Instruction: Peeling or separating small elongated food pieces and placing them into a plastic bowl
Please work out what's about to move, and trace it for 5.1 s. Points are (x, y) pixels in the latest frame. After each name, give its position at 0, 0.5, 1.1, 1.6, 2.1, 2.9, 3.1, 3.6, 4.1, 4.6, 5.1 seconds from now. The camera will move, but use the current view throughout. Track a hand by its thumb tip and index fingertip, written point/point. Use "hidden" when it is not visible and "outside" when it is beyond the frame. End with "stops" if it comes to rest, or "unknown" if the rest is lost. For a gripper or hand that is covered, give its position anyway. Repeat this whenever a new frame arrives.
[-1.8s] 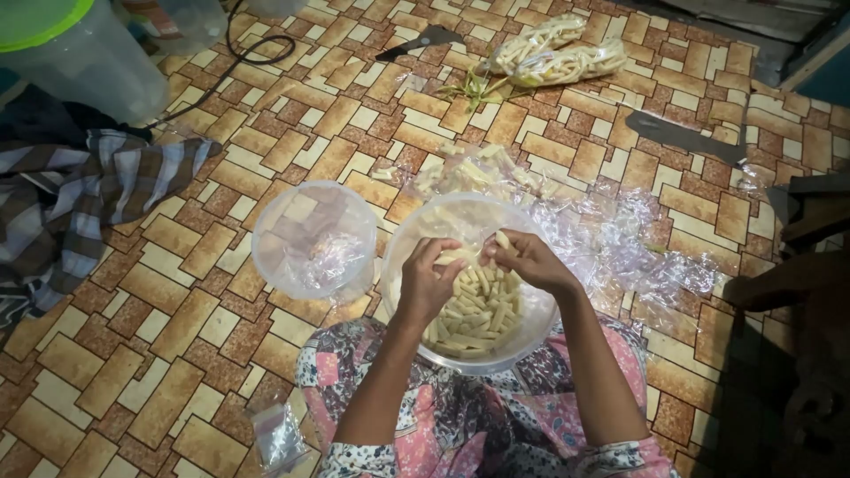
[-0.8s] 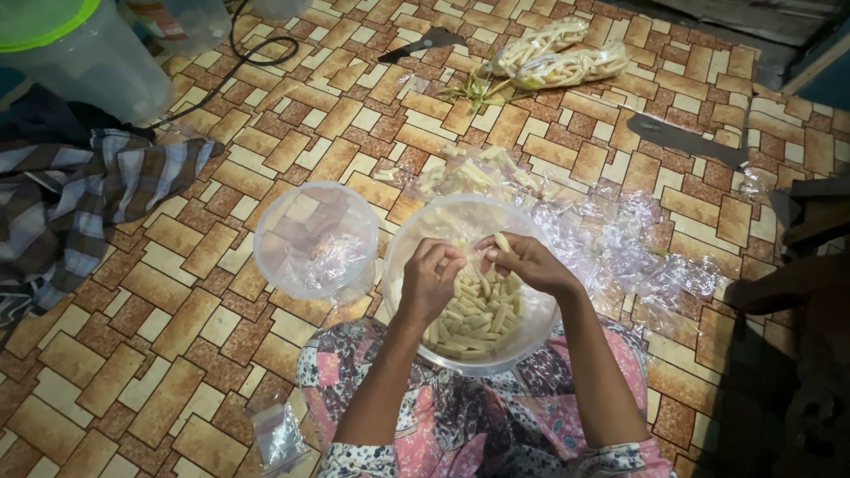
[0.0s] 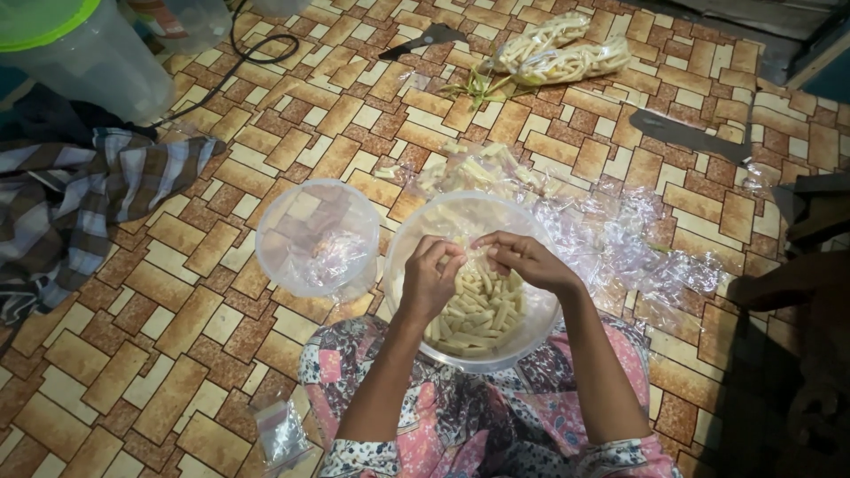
left hand: (464, 259)/(461, 258) (468, 261)/(465, 260) (470, 262)/(467, 259) (472, 262)/(467, 259) (481, 271)/(468, 241) (474, 268)/(461, 240) (479, 267)/(465, 240) (469, 257)/(464, 257) (468, 255)/(462, 259) (464, 251)/(460, 256) (478, 267)/(477, 255)
right hand: (494, 252)/(478, 247) (499, 253)/(480, 248) (493, 257)/(479, 242) (492, 259)/(481, 241) (490, 261)/(487, 251) (488, 258)/(487, 242) (490, 256)/(491, 238) (491, 258)/(493, 240) (488, 263)/(490, 246) (482, 273)/(482, 247) (487, 261)/(487, 238)

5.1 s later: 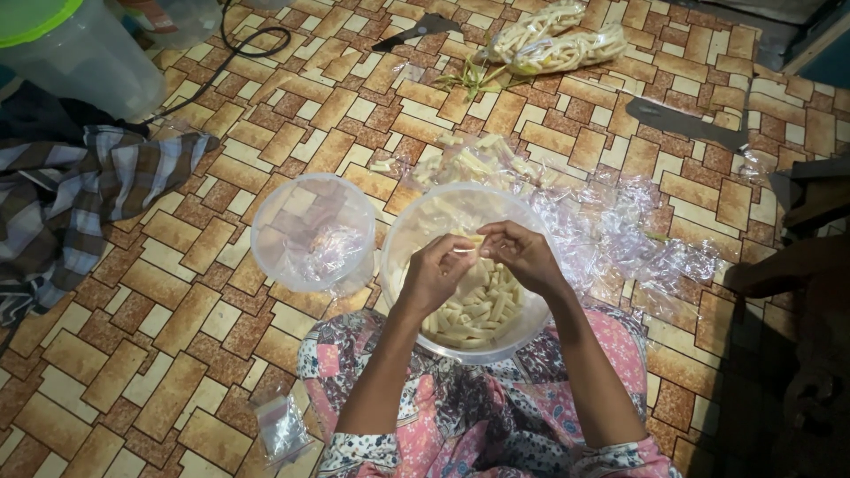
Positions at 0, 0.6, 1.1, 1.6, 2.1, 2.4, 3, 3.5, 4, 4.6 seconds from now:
left hand: (473, 259)/(473, 248) (472, 261)/(468, 256) (477, 269)/(475, 256) (481, 283)/(481, 265) (468, 258)/(473, 252) (474, 268)/(475, 255) (471, 266)/(477, 259) (475, 267)/(477, 258) (471, 259)/(468, 253) (464, 251)/(460, 247)
right hand: (483, 254)/(482, 230) (486, 250)/(484, 227) (486, 253)/(486, 227) (486, 252)/(486, 226) (484, 248)/(484, 224) (486, 251)/(485, 228) (487, 252)/(486, 228) (486, 248)/(485, 227) (485, 252)/(482, 241) (480, 270)/(476, 247)

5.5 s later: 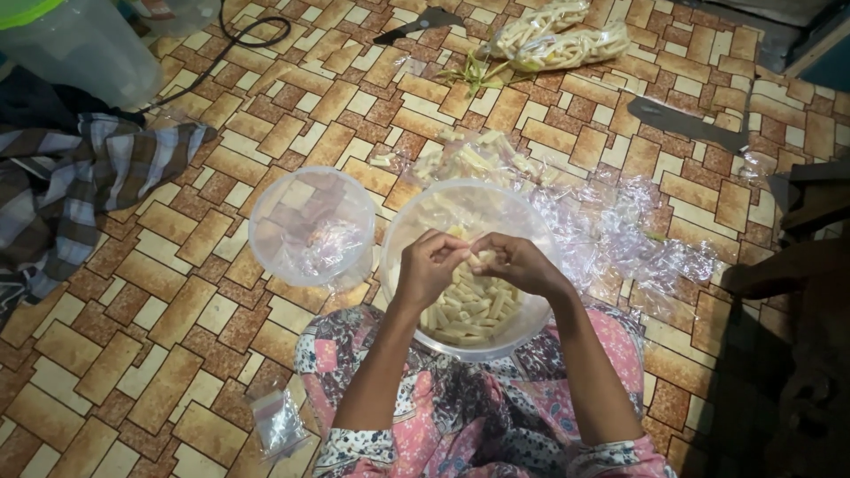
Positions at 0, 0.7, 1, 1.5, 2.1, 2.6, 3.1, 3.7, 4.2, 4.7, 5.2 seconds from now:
left hand: (468, 252)/(465, 246) (469, 257)/(471, 247) (466, 251)/(464, 244) (465, 249)/(459, 242) (466, 249)/(461, 240) (470, 255)/(464, 234) (460, 242)/(463, 232) (462, 246)/(461, 230) (463, 246)/(460, 228) (459, 243)/(466, 229) (468, 256)/(470, 249)
right hand: (477, 276)/(471, 252) (477, 279)/(471, 249) (475, 271)/(471, 242) (478, 273)/(473, 246) (480, 266)/(477, 243) (476, 273)/(473, 237) (483, 258)/(479, 231) (480, 256)/(479, 237) (487, 249)/(485, 239) (481, 265)/(476, 247) (483, 257)/(481, 240)

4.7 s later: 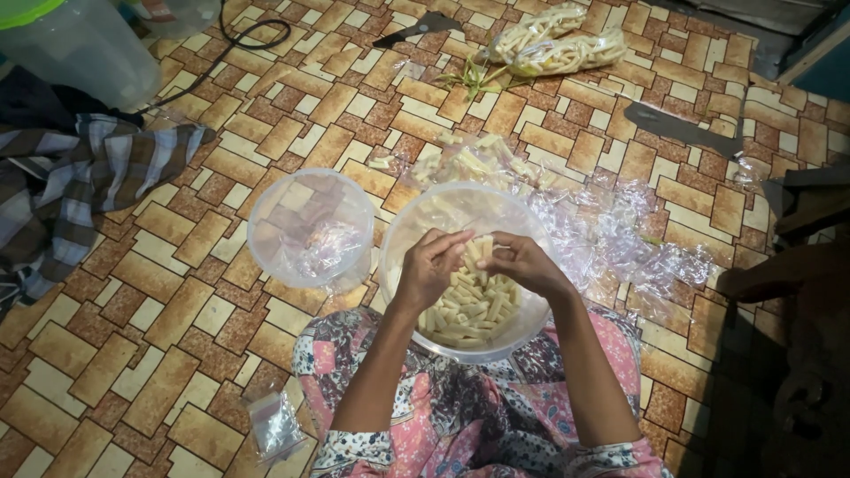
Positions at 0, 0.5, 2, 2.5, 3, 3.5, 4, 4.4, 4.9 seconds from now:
small clear zip bag of snack sticks: (477, 248) (469, 242) (467, 241) (467, 242) (469, 242) (480, 245) (580, 144) (430, 168) (430, 168)
left hand: (460, 245)/(467, 231) (469, 258)/(471, 251) (471, 261)/(469, 256) (470, 259)/(466, 259) (471, 257)/(465, 257) (462, 242)/(449, 229) (457, 243)/(447, 230) stops
right hand: (481, 267)/(477, 249) (484, 259)/(482, 242) (483, 259)/(484, 248) (483, 261)/(482, 250) (486, 256)/(485, 247) (500, 233)/(499, 225) (602, 144)/(608, 145) (514, 146)/(518, 132) (501, 226)/(495, 220)

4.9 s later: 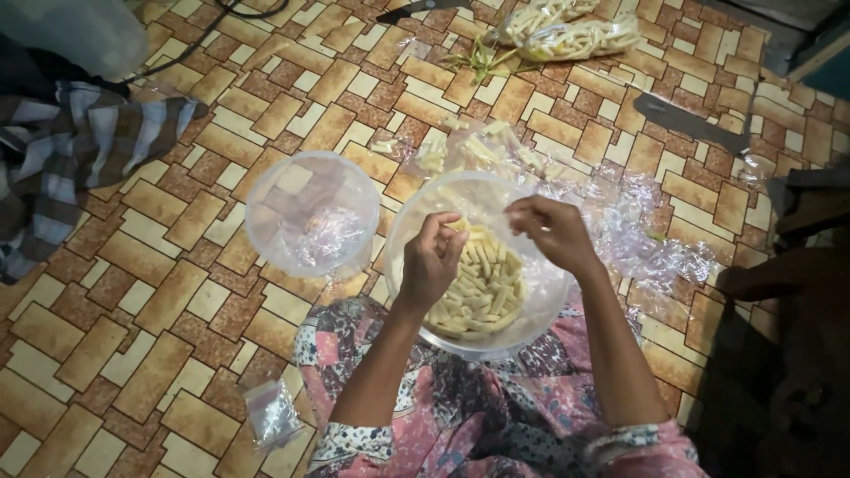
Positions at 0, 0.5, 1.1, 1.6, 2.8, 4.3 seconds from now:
small empty clear zip bag: hidden hidden hidden hidden (658, 250) (503, 248)
left hand: (463, 233)/(457, 220) (466, 239)/(465, 230) (471, 240)/(473, 236) (474, 242)/(474, 238) (495, 233)/(497, 229) (511, 263)/(490, 226)
right hand: (514, 217)/(508, 210) (572, 283)/(581, 265) (565, 300)/(571, 277) (573, 290)/(571, 288) (637, 256)/(654, 254) (513, 254)/(528, 250)

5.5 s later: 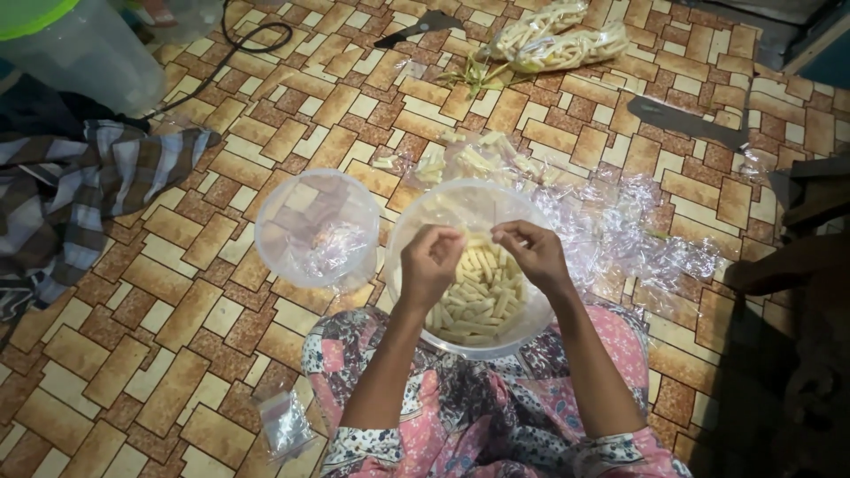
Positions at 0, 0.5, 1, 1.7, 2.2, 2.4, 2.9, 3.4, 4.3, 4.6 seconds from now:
small empty clear zip bag: (477, 226) (473, 242) (474, 239) (473, 241) (476, 237) (476, 237) (474, 244) (466, 241) (462, 246) (460, 246)
left hand: (466, 242)/(460, 237) (477, 257)/(472, 249) (472, 249)/(462, 241) (468, 253)/(461, 249) (472, 257)/(471, 252) (469, 254)/(473, 251) (467, 254)/(465, 253) (466, 258)/(459, 261) (449, 231)/(445, 237) (438, 225)/(443, 239)
right hand: (494, 234)/(493, 227) (482, 260)/(479, 249) (481, 250)/(482, 241) (475, 259)/(477, 250) (474, 265)/(479, 253) (472, 265)/(478, 253) (478, 256)/(480, 251) (488, 250)/(474, 252) (484, 257)/(481, 246) (481, 265)/(483, 248)

